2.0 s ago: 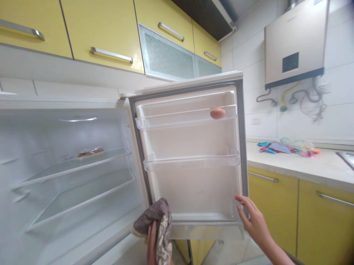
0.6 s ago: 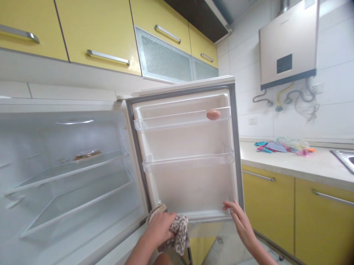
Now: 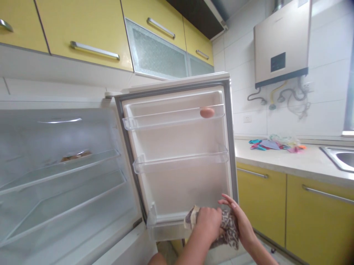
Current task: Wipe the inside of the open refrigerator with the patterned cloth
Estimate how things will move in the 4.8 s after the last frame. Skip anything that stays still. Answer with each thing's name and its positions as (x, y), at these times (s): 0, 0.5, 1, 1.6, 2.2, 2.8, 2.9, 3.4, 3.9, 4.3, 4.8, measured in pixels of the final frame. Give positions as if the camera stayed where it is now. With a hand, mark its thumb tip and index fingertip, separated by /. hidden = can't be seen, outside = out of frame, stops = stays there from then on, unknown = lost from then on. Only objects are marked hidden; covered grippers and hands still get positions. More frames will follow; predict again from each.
brown and cream patterned cloth: (218, 227) (207, 228) (165, 232) (190, 233) (203, 230) (170, 209) (169, 218) (184, 218) (216, 218) (178, 218) (180, 224)
left hand: (222, 234)/(218, 216) (212, 240)/(206, 221) (168, 243)/(166, 227) (191, 239)/(188, 225) (208, 226)/(206, 220) (168, 205)/(173, 202) (170, 215)/(174, 214) (192, 228)/(194, 220) (222, 213)/(219, 209) (174, 227)/(180, 217) (173, 229)/(177, 224)
right hand: (233, 204)/(223, 197) (225, 215)/(219, 210) (224, 221)/(219, 212) (226, 221)/(219, 208) (229, 224)/(223, 207) (226, 222)/(221, 208) (226, 222)/(221, 209) (229, 224)/(222, 208) (230, 221)/(225, 204) (228, 224)/(224, 206) (228, 222)/(223, 205)

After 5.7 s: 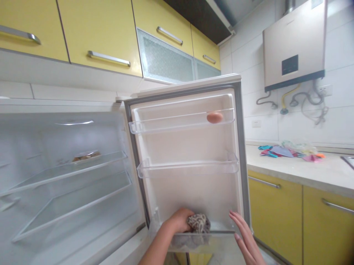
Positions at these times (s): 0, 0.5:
brown and cream patterned cloth: (196, 229) (185, 221)
left hand: (196, 230)/(195, 229) (181, 221)/(184, 219)

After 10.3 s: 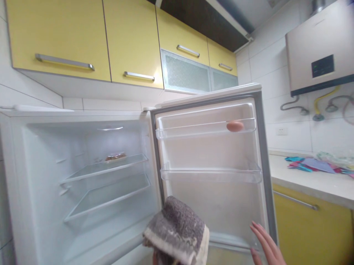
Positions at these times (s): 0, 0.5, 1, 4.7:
brown and cream patterned cloth: (178, 231) (198, 234) (220, 237) (268, 237)

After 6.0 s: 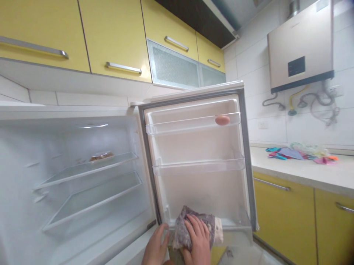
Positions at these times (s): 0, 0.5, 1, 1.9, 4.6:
brown and cream patterned cloth: (196, 228) (191, 199) (252, 187) (164, 170) (238, 157)
left hand: (168, 234)/(170, 227) (156, 218)/(157, 208) (160, 171)/(160, 162) (142, 159)/(151, 158) (162, 171)/(163, 163)
right hand: (187, 246)/(183, 222) (206, 189)/(201, 186) (258, 186)/(256, 178) (162, 190)/(151, 183) (227, 171)/(231, 157)

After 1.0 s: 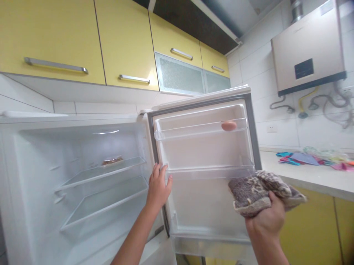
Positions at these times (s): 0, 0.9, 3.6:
brown and cream patterned cloth: (263, 193) (173, 174) (246, 162)
left hand: (169, 175)/(168, 166) (152, 163)/(160, 162) (172, 175)/(172, 168)
right hand: (269, 193)/(266, 184) (171, 194)/(160, 186) (235, 176)/(239, 162)

